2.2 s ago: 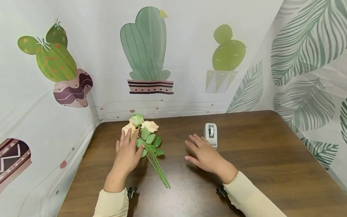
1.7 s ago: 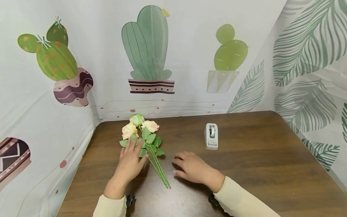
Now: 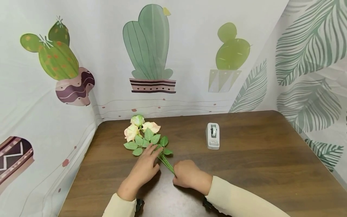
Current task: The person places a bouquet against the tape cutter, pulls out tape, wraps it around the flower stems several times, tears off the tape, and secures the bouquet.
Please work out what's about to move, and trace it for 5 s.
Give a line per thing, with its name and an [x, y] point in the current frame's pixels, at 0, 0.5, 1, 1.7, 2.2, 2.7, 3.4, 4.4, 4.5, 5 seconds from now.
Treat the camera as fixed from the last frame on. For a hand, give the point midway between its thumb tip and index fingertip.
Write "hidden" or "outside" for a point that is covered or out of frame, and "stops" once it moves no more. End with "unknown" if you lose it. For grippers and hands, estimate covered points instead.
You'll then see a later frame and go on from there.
bouquet of pale roses: [150, 143] [150, 143] [148, 145] [147, 147] [147, 147] [148, 146] [150, 147] [157, 149] [158, 149] [163, 149]
left hand: [156, 155] [159, 156] [158, 155] [157, 158] [160, 156] [163, 149] [165, 150] [172, 149] [173, 150] [178, 151]
right hand: [174, 177] [178, 175] [179, 178] [177, 171] [176, 166] [180, 162] [191, 163] [197, 150] [199, 150] [194, 153]

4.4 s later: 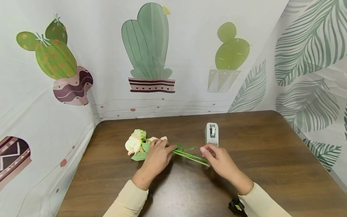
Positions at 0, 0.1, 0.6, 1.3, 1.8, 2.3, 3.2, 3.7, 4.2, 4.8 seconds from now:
bouquet of pale roses: [156, 149] [157, 149] [162, 149] [171, 145] [174, 143] [180, 142] [181, 143] [182, 139] [182, 142] [183, 145]
left hand: [171, 149] [172, 150] [177, 151] [187, 147] [190, 146] [199, 142] [202, 144] [204, 139] [203, 142] [206, 147]
right hand: [196, 151] [198, 150] [193, 153] [194, 152] [199, 149] [205, 146] [209, 144] [210, 141] [210, 146] [211, 148]

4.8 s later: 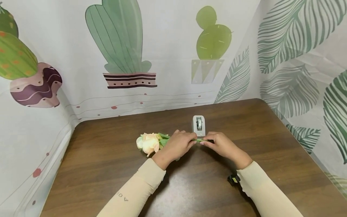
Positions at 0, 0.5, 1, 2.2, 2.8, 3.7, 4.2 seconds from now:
right hand: [197, 143] [197, 144] [198, 132] stops

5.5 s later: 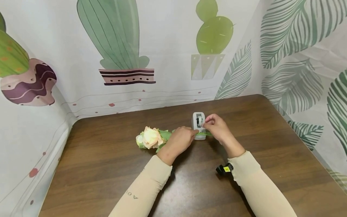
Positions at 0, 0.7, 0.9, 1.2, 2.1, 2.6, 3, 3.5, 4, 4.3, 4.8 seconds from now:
right hand: [200, 123] [201, 127] [201, 129] [199, 132] [200, 134] [199, 133] [200, 133] stops

